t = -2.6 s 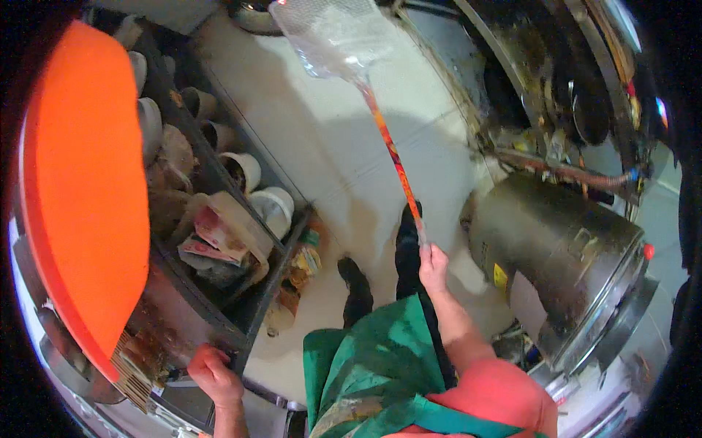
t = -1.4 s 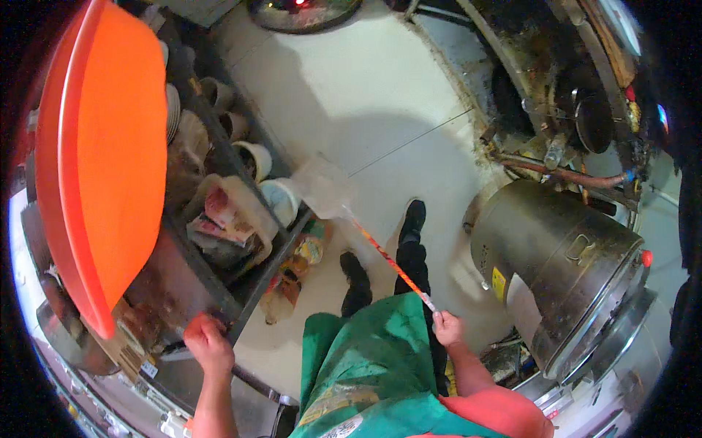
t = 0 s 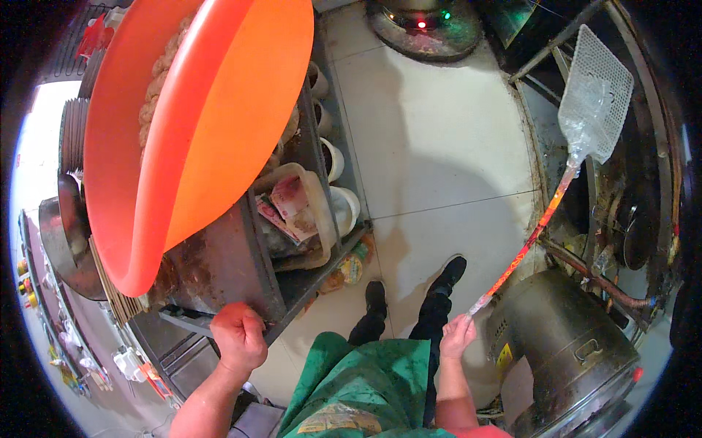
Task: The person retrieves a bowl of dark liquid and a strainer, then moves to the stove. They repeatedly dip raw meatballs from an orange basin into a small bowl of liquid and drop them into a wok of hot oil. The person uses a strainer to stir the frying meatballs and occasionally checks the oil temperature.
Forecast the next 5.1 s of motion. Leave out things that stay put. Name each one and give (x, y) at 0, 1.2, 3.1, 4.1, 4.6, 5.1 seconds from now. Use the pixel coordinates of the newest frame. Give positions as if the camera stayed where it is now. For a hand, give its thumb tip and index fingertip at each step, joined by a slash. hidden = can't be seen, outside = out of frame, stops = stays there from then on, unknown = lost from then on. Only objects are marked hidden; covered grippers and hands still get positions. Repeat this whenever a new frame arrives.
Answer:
fly swatter with red-orange handle and white mesh head: (566, 181) (397, 101) (523, 331) (602, 276) (595, 270) (596, 277)
left hand: (251, 313)/(254, 328) (249, 331)/(253, 340) (252, 272)/(249, 273) (254, 276)/(254, 279) stops
right hand: (469, 315)/(457, 327) (413, 162)/(416, 162) (540, 407)/(540, 408) (574, 400)/(578, 399) stops

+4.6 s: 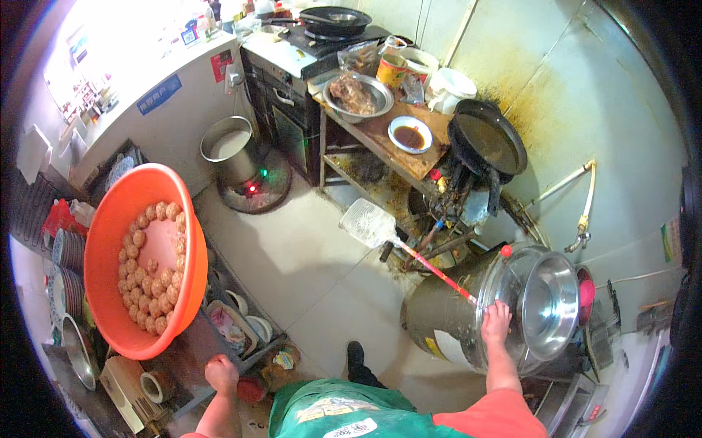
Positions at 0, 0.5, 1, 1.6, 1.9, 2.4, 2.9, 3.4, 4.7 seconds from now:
left hand: (220, 355)/(222, 363) (221, 355)/(224, 362) (222, 350)/(223, 358) (222, 352)/(224, 359) (223, 352)/(226, 359) (225, 352)/(228, 359) (228, 352)/(230, 360) (234, 342)/(232, 347) (346, 297)/(334, 298)
right hand: (487, 315)/(489, 312) (485, 313)/(487, 311) (484, 310)/(487, 308) (486, 310)/(488, 307) (486, 309)/(489, 306) (487, 308)/(489, 306) (485, 307)/(490, 298) (483, 309)/(486, 296) (400, 360)/(398, 358)

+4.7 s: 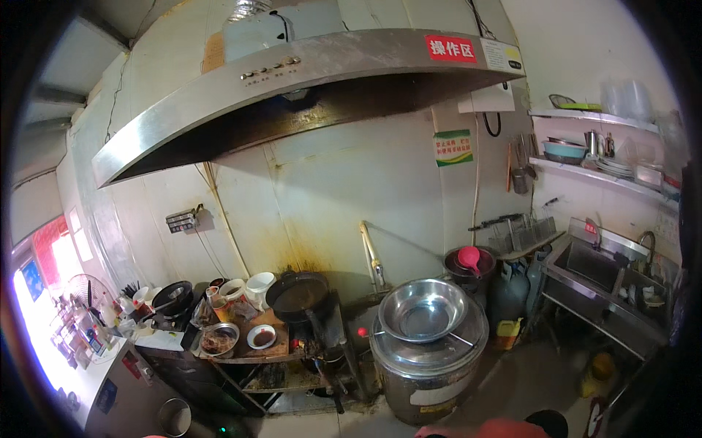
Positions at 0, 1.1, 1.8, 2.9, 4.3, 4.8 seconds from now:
left hand: (299, 432)/outside outside outside outside outside outside
right hand: (416, 437)/(414, 437) outside (430, 437)/(435, 436) outside outside outside

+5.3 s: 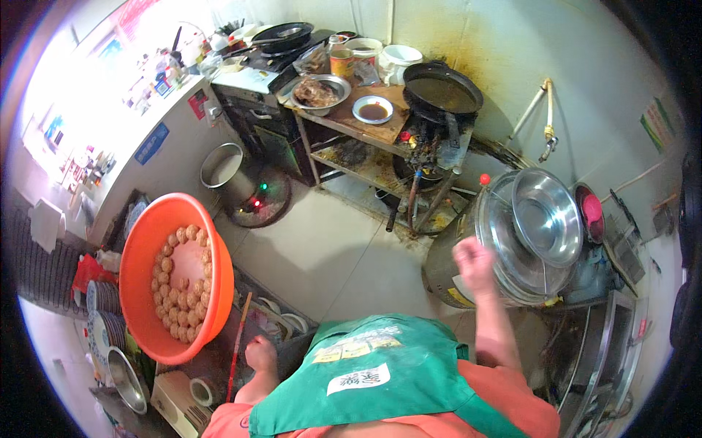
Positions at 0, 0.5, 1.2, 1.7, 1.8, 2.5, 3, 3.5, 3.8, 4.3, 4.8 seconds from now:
round metal mesh strainer with wire handle: hidden hidden hidden hidden hidden hidden hidden hidden hidden (358, 201) (347, 129)
left hand: (258, 337)/(260, 346) (259, 338)/(262, 348) (261, 342)/(263, 348) (260, 342)/(263, 349) (261, 341)/(264, 348) (268, 345)/(271, 353) (267, 357)/(271, 364) (257, 361)/(260, 367) (258, 347)/(260, 355) (259, 313)/(261, 321) (261, 299)/(264, 306)
right hand: (458, 252)/(459, 256) (536, 395)/(573, 371) (501, 289)/(523, 268) (519, 208)/(525, 187) (461, 198)/(459, 193) (376, 250)/(376, 251) (396, 217)/(402, 219) (390, 200)/(389, 206) (392, 186)/(392, 191) (383, 260)/(385, 263) (396, 209)/(389, 203)

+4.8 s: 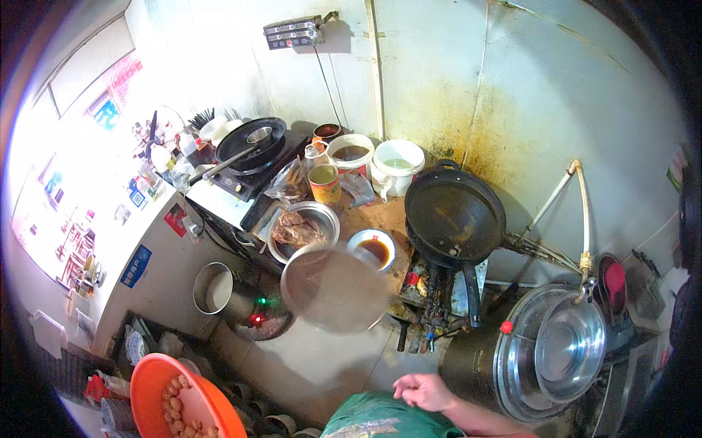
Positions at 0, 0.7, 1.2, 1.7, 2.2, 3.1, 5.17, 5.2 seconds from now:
round metal mesh strainer with wire handle: (340, 296) (480, 187) (482, 221) (455, 230) (458, 203) (452, 207) (452, 226) (451, 226)
left hand: outside (278, 436)/outside outside outside outside outside outside outside
right hand: (404, 393)/(396, 385) (532, 242)/(532, 232) (545, 252)/(539, 244) (514, 272)/(511, 268) (507, 271)/(501, 259) (488, 260)/(486, 254) (512, 275)/(505, 261) (509, 276)/(502, 262)

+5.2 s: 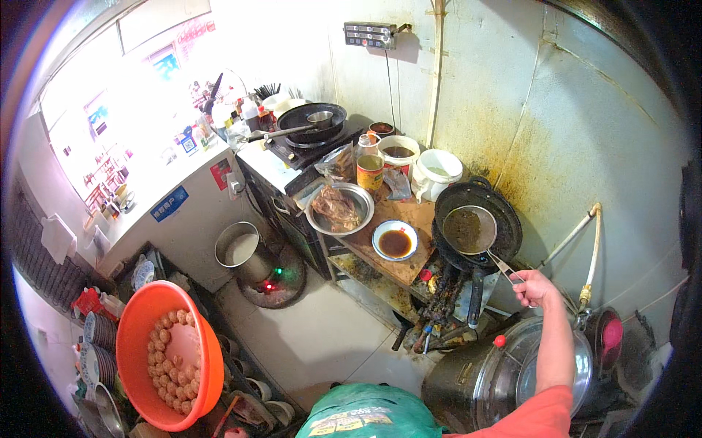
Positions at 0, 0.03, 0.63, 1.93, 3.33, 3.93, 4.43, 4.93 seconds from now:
round metal mesh strainer with wire handle: (473, 233) (472, 233) (481, 208) (467, 224) (479, 237) (467, 223) stops
left hand: (242, 428)/(243, 433) (242, 427)/(243, 431) (251, 409)/(251, 408) (255, 410)/(258, 414) (242, 422)/(240, 427) (247, 434)/(242, 437) (242, 432)/(241, 436) (243, 435)/outside
right hand: (516, 290)/(513, 278) (513, 290)/(510, 278) (505, 280)/(504, 269) (493, 285)/(491, 276) (522, 295)/(519, 281) (496, 287)/(494, 277) stops

